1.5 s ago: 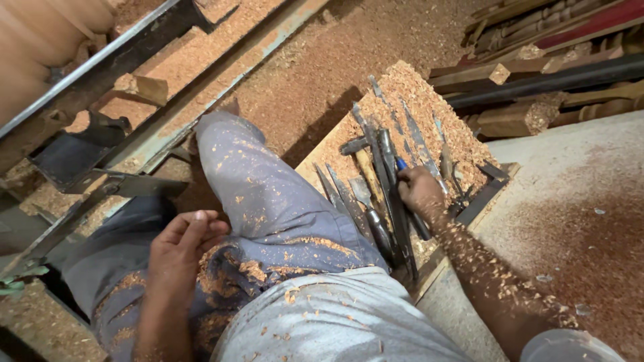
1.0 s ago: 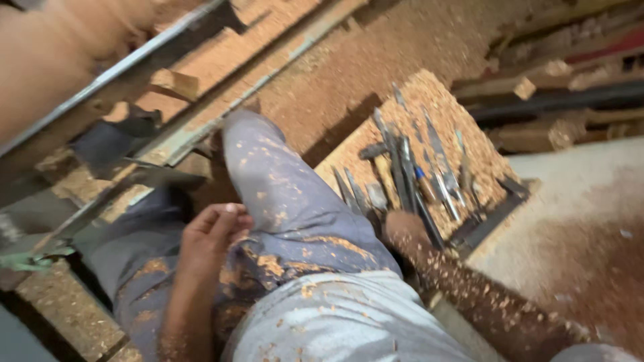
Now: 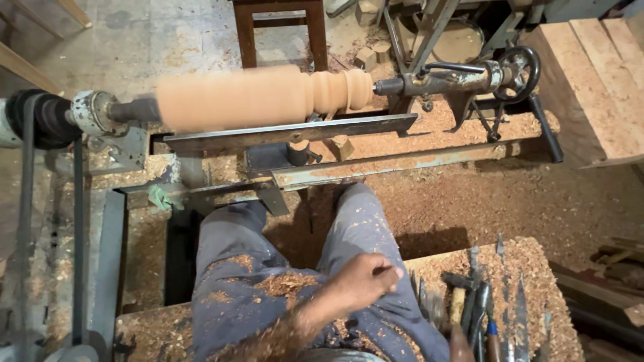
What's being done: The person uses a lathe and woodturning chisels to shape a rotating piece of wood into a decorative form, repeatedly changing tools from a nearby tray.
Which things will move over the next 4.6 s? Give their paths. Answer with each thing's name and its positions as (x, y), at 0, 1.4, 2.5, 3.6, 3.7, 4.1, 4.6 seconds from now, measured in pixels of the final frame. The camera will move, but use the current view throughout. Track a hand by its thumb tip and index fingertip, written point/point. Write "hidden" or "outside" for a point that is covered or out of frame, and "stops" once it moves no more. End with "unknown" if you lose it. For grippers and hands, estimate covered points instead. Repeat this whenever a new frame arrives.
wide flat chisel with dark handle: hidden (325, 150) (342, 140) (336, 171) (333, 172) (329, 170) (329, 168)
left hand: (401, 272)/(393, 281) (317, 132)/(326, 136) (324, 124)/(331, 134) (326, 160)/(341, 173) (327, 160)/(342, 180) (324, 157)/(340, 181) (322, 157)/(336, 179)
right hand: (440, 315)/(445, 314) (328, 163)/(326, 140) (351, 147)/(337, 125) (327, 139)/(322, 157) (325, 135)/(319, 145) (317, 125)/(311, 136) (314, 124)/(310, 136)

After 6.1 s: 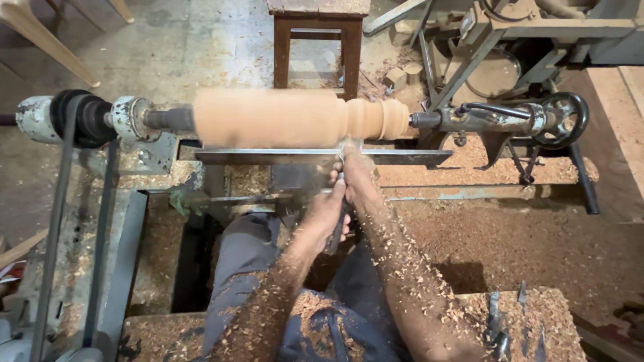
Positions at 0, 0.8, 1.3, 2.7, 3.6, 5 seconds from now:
wide flat chisel with dark handle: (342, 193) (332, 190) (370, 195) (320, 188) (389, 194) (394, 179)
left hand: (341, 181)/(347, 201) (332, 175)/(339, 196) (371, 182)/(380, 200) (320, 170)/(324, 195) (383, 188)/(395, 199) (382, 149)/(387, 154)
right hand: (349, 141)/(340, 159) (346, 141)/(336, 154) (360, 149)/(357, 162) (343, 139)/(331, 153) (375, 159)/(374, 172) (394, 182)/(391, 159)

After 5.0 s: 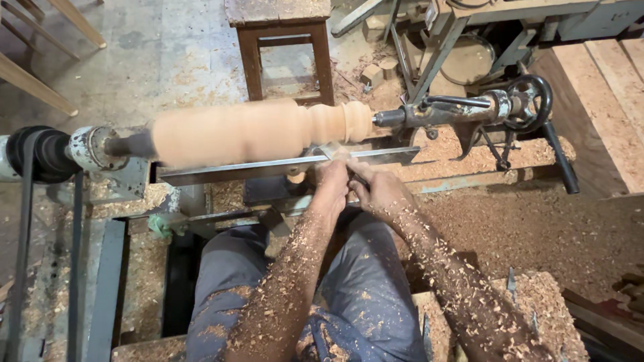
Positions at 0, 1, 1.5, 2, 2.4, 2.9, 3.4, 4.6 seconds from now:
wide flat chisel with dark handle: (356, 180) (349, 178) (329, 183) (327, 179) (345, 179) (374, 185) (356, 178) (368, 179)
left hand: (344, 151)/(349, 155) (337, 149)/(344, 156) (327, 151)/(334, 158) (327, 150)/(334, 156) (337, 150)/(346, 158) (370, 154)/(378, 165) (359, 146)/(364, 152) (364, 155)/(371, 157)
right hand: (353, 184)/(349, 161) (346, 184)/(343, 161) (323, 185)/(328, 157) (323, 188)/(329, 163) (344, 188)/(341, 161) (368, 193)/(375, 164) (350, 183)/(362, 158) (364, 184)/(371, 156)

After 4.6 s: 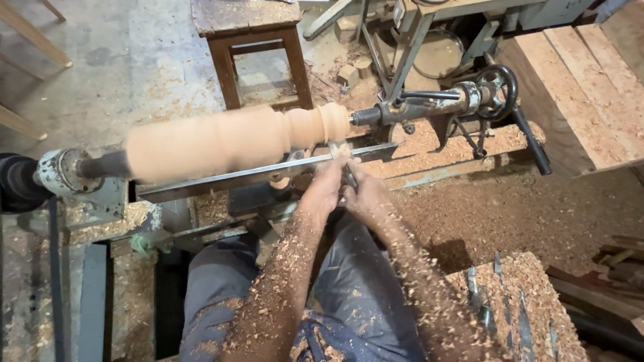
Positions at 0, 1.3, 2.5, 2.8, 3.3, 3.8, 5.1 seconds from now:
wide flat chisel with dark handle: (351, 180) (384, 161) (382, 160) (368, 166) (349, 175) (348, 183) (352, 196)
left hand: (346, 157)/(353, 159) (364, 142)/(372, 154) (363, 141)/(370, 157) (356, 145)/(359, 160) (347, 152)/(351, 163) (340, 163)/(351, 176) (347, 182)/(363, 201)
right hand: (347, 186)/(351, 157) (391, 170)/(374, 145) (386, 170)/(374, 143) (369, 177)/(365, 149) (349, 187)/(353, 159) (341, 196)/(361, 169) (338, 151)/(335, 162)

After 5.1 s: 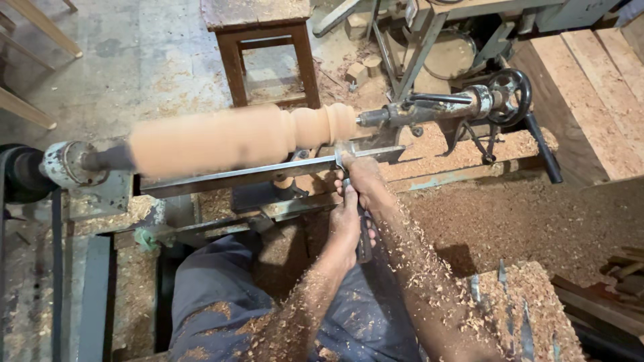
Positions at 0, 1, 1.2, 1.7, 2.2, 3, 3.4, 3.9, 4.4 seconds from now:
wide flat chisel with dark handle: (355, 201) (316, 202) (342, 198) (393, 188) (413, 185) (406, 186) (418, 195) outside outside
left hand: (350, 187)/(366, 207) (322, 187)/(330, 207) (340, 188)/(352, 209) (373, 186)/(382, 188) (387, 185)/(393, 185) (381, 184)/(391, 190) (397, 187)/(399, 195) (374, 129)/(366, 118) unknown
right hand: (343, 154)/(340, 166) (333, 155)/(326, 166) (338, 154)/(335, 168) (355, 154)/(353, 169) (375, 156)/(373, 169) (369, 157)/(366, 169) (381, 160)/(378, 171) (483, 332)/(475, 340) (438, 354)/outside

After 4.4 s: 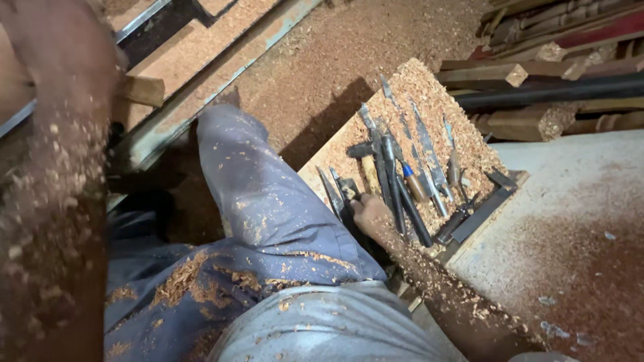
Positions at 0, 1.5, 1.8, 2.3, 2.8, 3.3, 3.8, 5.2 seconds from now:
wide flat chisel with dark handle: (362, 216) (354, 233) (354, 233) (354, 233) hidden hidden hidden hidden
long narrow flat steel chisel: (380, 166) (380, 166) (380, 166) (377, 204) (348, 191) outside outside outside
right hand: (354, 201)/(363, 205) (353, 194)/(363, 188) (363, 187)/(370, 181) (363, 188)/(372, 178) (368, 181)/(367, 166) (133, 193)/(113, 148) (97, 170)/(81, 134) (111, 135)/(90, 103)

